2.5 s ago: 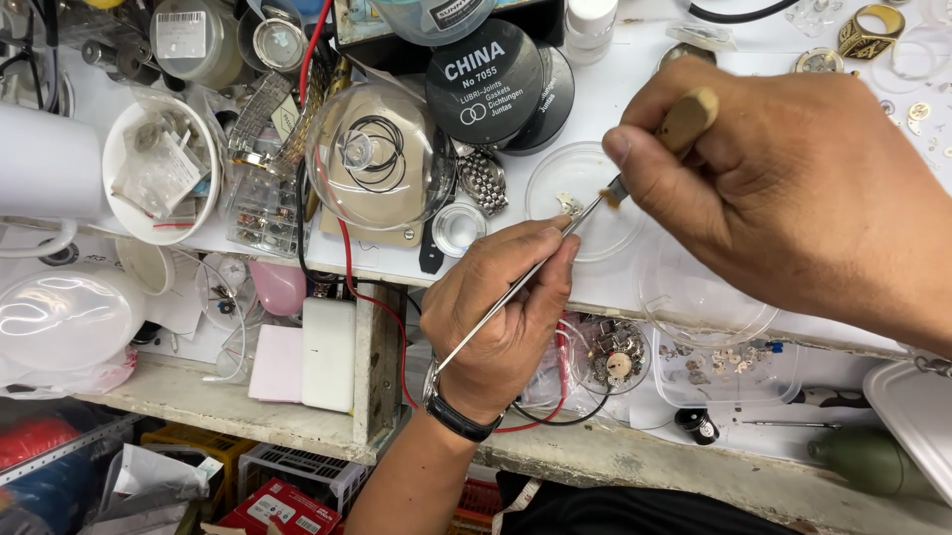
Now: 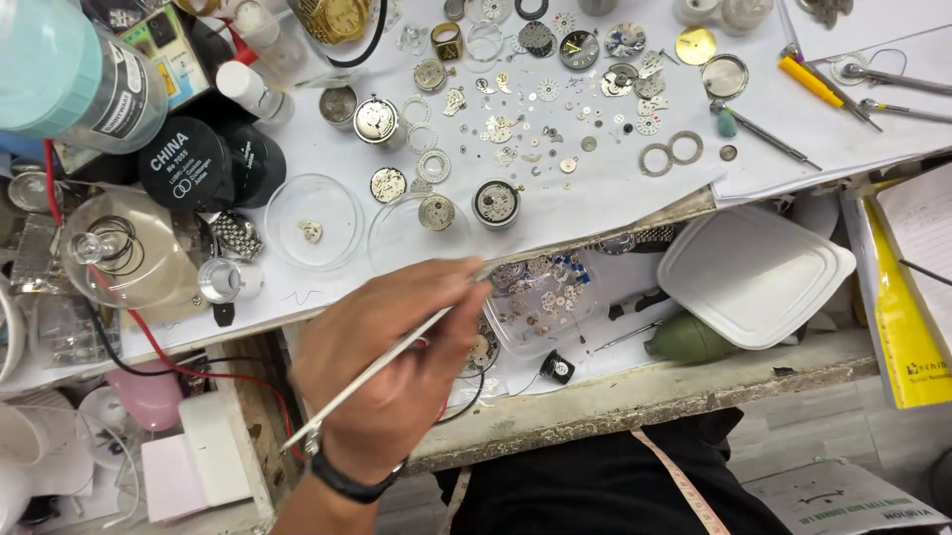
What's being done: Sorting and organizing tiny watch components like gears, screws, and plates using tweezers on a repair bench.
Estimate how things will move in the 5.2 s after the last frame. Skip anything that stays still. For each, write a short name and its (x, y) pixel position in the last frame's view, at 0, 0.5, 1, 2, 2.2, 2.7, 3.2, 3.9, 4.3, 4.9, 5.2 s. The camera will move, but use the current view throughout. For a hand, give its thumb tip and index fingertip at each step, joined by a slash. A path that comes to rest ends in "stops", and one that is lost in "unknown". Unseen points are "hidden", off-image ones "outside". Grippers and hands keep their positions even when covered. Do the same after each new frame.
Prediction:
steel tweezers: (384, 361) (545, 268) (646, 435) (680, 317) (687, 316) (670, 307) (667, 307) (691, 279) (686, 278) stops
wooden-handled brush: hidden (841, 80) (792, 107) stops
left hand: (485, 289)/(460, 276) (590, 237)/(584, 227) (622, 381)/(614, 374) (543, 338)/(529, 328) (545, 339)/(531, 326) (546, 337)/(531, 323) (547, 340)/(534, 322) (547, 340)/(537, 326) stops

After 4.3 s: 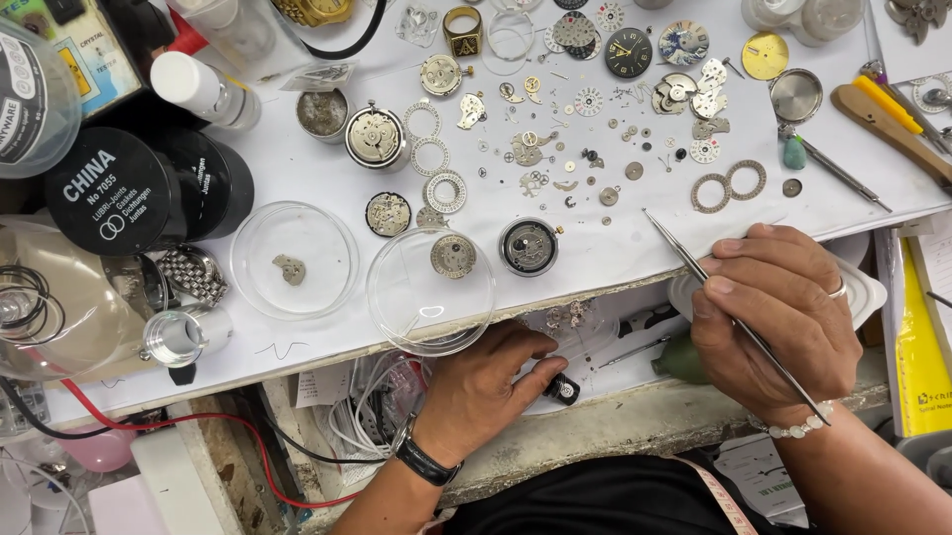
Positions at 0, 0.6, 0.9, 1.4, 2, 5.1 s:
steel tweezers: (736, 318) (735, 314) (736, 314) (736, 310) (742, 317) (919, 180)
clear round plastic lid: (431, 291) (431, 291) (431, 291) (431, 291) (431, 291) (279, 270)
small round silver watch movement: (452, 256) (452, 256) (452, 256) (452, 256) (452, 256) (276, 222)
left hand: (558, 363)/(548, 347) (558, 364)/(549, 346) (559, 363)/(548, 347) (558, 362)/(547, 348) (558, 362)/(549, 349) (357, 323)/(206, 210)

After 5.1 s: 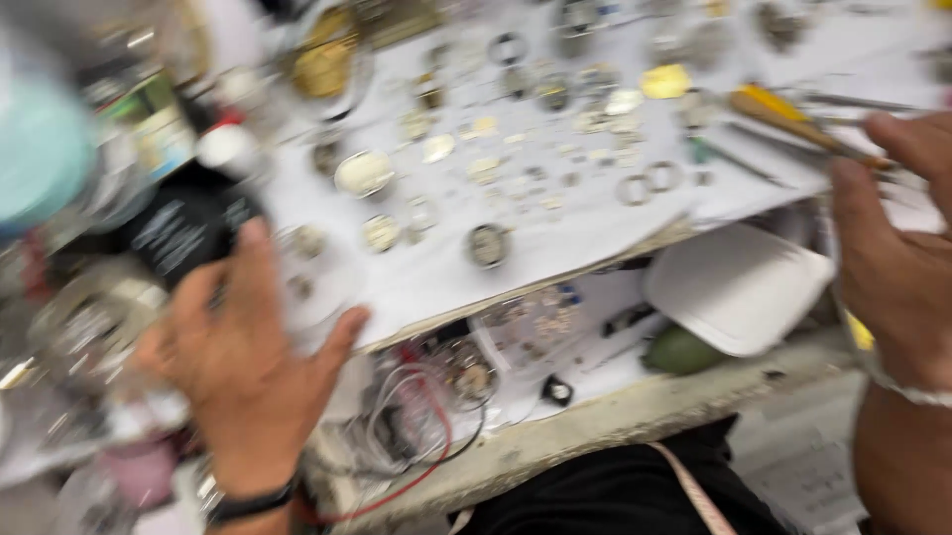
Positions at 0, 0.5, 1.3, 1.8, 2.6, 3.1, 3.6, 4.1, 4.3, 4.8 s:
yellow oiler pen: (773, 103) (773, 103) (755, 110) (755, 84) (755, 30) (708, 16) (731, 25) (547, 272) (546, 265) (540, 263)
left hand: (372, 314)/(257, 228) (522, 309)/(410, 223) (527, 281)/(433, 199) (514, 265)/(428, 196) (514, 267)/(442, 199) (510, 265)/(449, 205) (520, 268)/(443, 205) (513, 256)/(435, 206) (507, 252)/(434, 206) (506, 250)/(439, 206)

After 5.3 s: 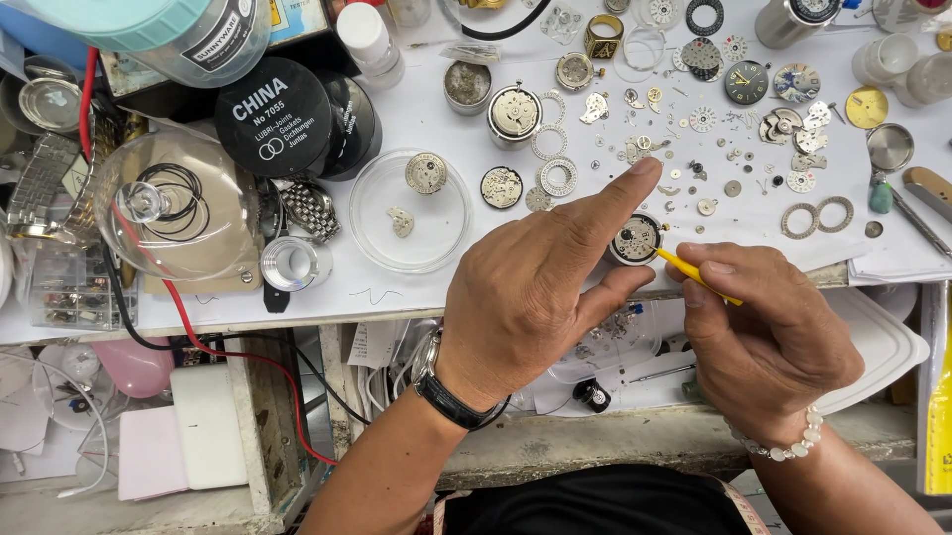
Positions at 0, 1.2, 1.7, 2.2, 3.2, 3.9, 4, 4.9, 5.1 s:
steel tweezers: hidden hidden hidden hidden (860, 327) (789, 326) (790, 327) (781, 329) (781, 328)
yellow oiler pen: (698, 275) outside (939, 229) stops
right hand: (696, 275)/(708, 270) outside outside unknown

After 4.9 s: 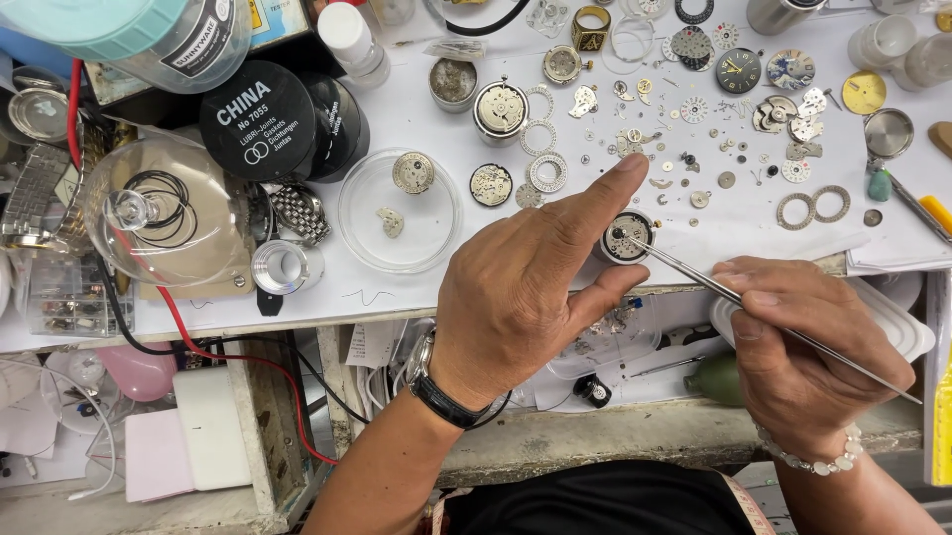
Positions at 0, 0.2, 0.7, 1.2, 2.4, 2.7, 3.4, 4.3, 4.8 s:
steel tweezers: (775, 321) (776, 320) (774, 319) (771, 325) (774, 321) (771, 324) (821, 286) (845, 291) (847, 325)
watch movement in black-rimmed metal holder: (628, 236) (627, 236) (628, 236) (628, 235) (628, 235) (632, 239) (627, 201) (637, 210) (640, 232)
left hand: (648, 251)/(625, 178) (647, 250)/(628, 178) (651, 255)/(629, 182) (660, 282)/(663, 248) (660, 277)/(584, 231) (662, 271)/(599, 222) (638, 224)/(606, 176) (650, 237)/(613, 185) (663, 264)/(620, 196)
right hand: (738, 301)/(751, 300) (739, 300)/(755, 298) (737, 302)/(750, 299) (733, 305)/(745, 299) (737, 303)/(748, 299) (734, 307)/(746, 302) (820, 299)/(824, 265) (893, 302)/(846, 276) (804, 306)/(836, 260)

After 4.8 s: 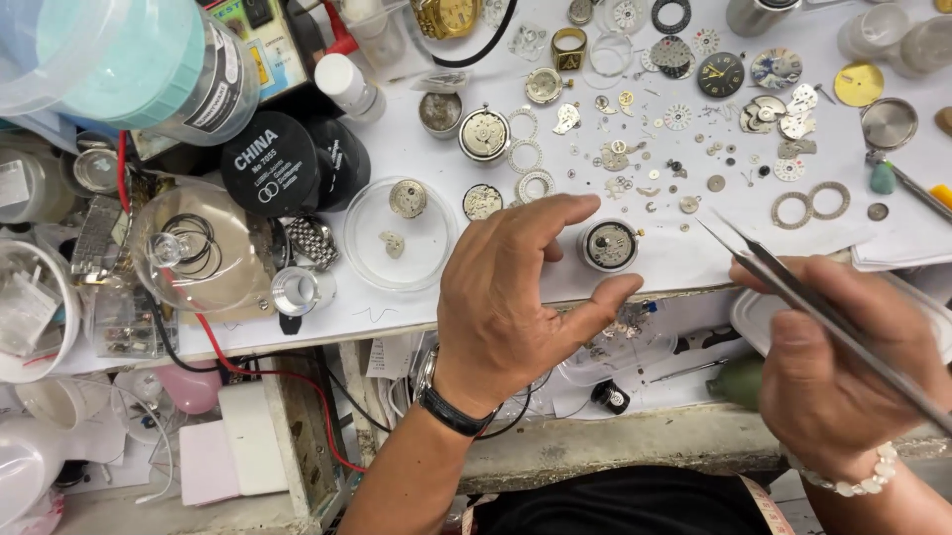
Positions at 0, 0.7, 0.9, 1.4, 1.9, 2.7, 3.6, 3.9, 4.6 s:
steel tweezers: (833, 327) (797, 329) (818, 320) (826, 307) outside outside outside outside outside
left hand: (636, 274)/(582, 213) (626, 266)/(585, 219) (629, 269)/(582, 215) (636, 271)/(588, 217) (623, 295)/(569, 224) (594, 301)/(535, 226) stops
right hand: (789, 309)/(819, 261) (747, 294)/(767, 279) (770, 279)/(789, 273) (790, 277)/(808, 258) outside outside outside outside outside

